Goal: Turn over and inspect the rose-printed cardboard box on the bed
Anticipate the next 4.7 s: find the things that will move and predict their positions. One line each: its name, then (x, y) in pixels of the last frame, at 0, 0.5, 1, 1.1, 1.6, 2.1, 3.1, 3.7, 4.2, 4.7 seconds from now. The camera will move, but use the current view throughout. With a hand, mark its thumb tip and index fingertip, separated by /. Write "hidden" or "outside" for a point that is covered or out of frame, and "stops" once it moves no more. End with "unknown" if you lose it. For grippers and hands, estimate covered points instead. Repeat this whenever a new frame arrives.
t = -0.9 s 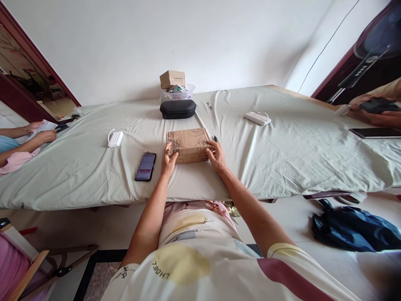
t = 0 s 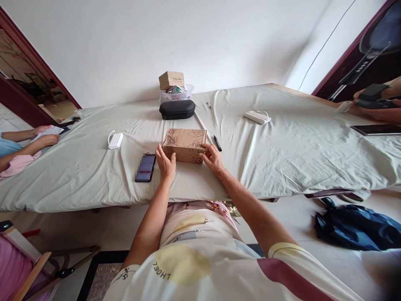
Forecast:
rose-printed cardboard box: (185, 145) (183, 144) (179, 142) (178, 142) (178, 142) (189, 144) (182, 140) (192, 140) stops
left hand: (176, 152)/(161, 143) (191, 160)/(192, 148) (188, 157)/(189, 149) (187, 157)/(188, 149) (191, 158)/(182, 149) (186, 157)/(181, 148) (180, 155)/(178, 145) (188, 150)/(191, 142) (187, 150)/(191, 142) (185, 147)/(188, 140)
right hand: (199, 153)/(199, 145) (196, 155)/(196, 146) (191, 160)/(198, 140) (190, 161)/(198, 142) (191, 160)/(193, 149) (205, 148)/(207, 137) (198, 152)/(200, 147) (202, 150)/(206, 142) (200, 150)/(198, 140) (196, 145)/(195, 138)

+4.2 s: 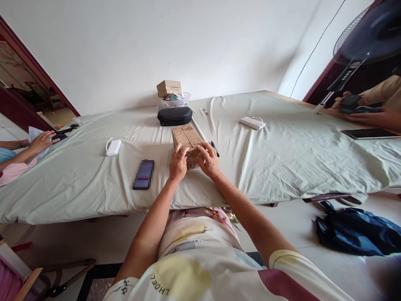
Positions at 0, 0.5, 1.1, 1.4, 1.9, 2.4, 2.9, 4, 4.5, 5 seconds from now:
left hand: (184, 156)/(188, 148) (182, 154)/(185, 147) (183, 155)/(180, 145) (181, 160)/(176, 149) (180, 161)/(176, 151) (181, 161)/(177, 151) (185, 166)/(179, 155) stops
right hand: (197, 156)/(195, 146) (193, 151)/(192, 145) (195, 149)/(193, 144) (198, 152)/(199, 143) (197, 153)/(198, 148) (199, 152)/(204, 142) (181, 151)/(184, 141) stops

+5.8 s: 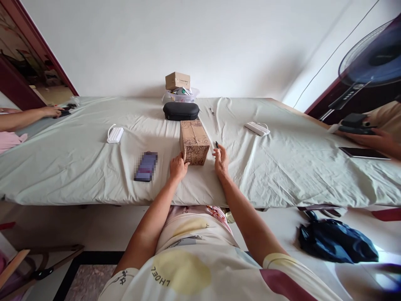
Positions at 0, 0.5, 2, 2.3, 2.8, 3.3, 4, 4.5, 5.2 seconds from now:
black marker pen: (217, 146) (217, 146) (222, 151) (228, 152) (217, 161) (213, 166) (218, 159) (228, 161) (228, 161)
left hand: (187, 162)/(184, 153) (186, 164)/(182, 152) (185, 163)/(182, 155) (184, 163)/(180, 154) (184, 163)/(181, 156) (184, 163)/(182, 154) (184, 163)/(180, 154) (180, 164)/(180, 157) (150, 164)/(140, 160)
right hand: (217, 148)/(217, 143) (202, 146)/(202, 137) (218, 154)/(216, 152) (222, 155)/(220, 153) (209, 167)/(205, 163) (205, 171)/(202, 168) (211, 166)/(211, 161) (205, 170)/(205, 157) (209, 166)/(205, 158)

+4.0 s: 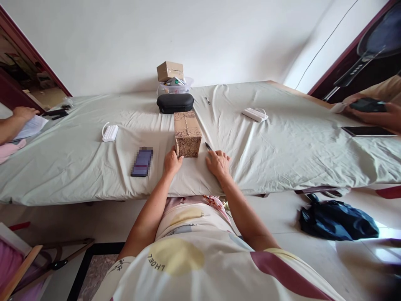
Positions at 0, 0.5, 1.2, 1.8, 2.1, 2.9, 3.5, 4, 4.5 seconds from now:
smartphone with lit screen: (142, 161) (142, 161) (144, 157) (146, 161) (150, 160) (165, 154) (201, 161) (193, 160) (142, 160)
left hand: (181, 156)/(177, 147) (176, 157)/(177, 150) (147, 159)/(137, 156) (152, 170)/(136, 166) unknown
right hand: (207, 157)/(208, 153) (202, 161)/(201, 149) (205, 157)/(202, 150) (210, 155)/(206, 152) (201, 163)/(196, 161) (203, 163)/(198, 161) (214, 193)/(205, 177) (209, 180)/(203, 172) (206, 145)/(203, 141)

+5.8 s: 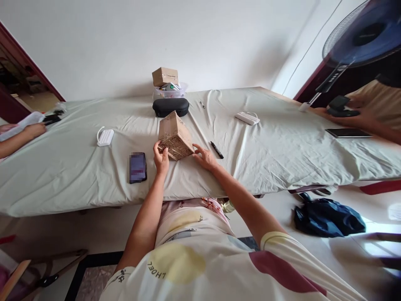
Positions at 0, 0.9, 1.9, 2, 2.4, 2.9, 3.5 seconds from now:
rose-printed cardboard box: (175, 136) (185, 139) (183, 139) (182, 138) (185, 137) (190, 136) (190, 135)
left hand: (167, 146)/(161, 141) (174, 151)/(171, 151) (171, 150)/(170, 152) (170, 149)/(168, 149) (176, 151)/(167, 143) (180, 153)/(170, 147) (180, 154)/(176, 151)
right hand: (192, 154)/(191, 144) (194, 156)/(197, 151) (194, 154)/(195, 140) (194, 154)/(195, 142) (199, 149)/(200, 140) (193, 153)/(195, 145) (192, 155)/(196, 140)

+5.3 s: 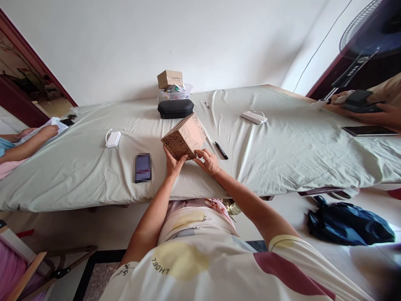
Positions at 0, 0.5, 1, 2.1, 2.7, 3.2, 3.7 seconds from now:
rose-printed cardboard box: (184, 137) (187, 137) (189, 137) (191, 142) (185, 142) stops
left hand: (187, 154)/(164, 142) (194, 159)/(170, 142) (193, 159)/(173, 142) (174, 149)/(173, 143) (164, 148)/(168, 147) (185, 155)/(164, 143) (181, 156)/(163, 146)
right hand: (193, 159)/(193, 152) (193, 160)/(191, 156) (191, 159)/(192, 155) (212, 143)/(212, 142) (201, 156)/(202, 145) (198, 154)/(206, 145) (202, 151)/(203, 150)

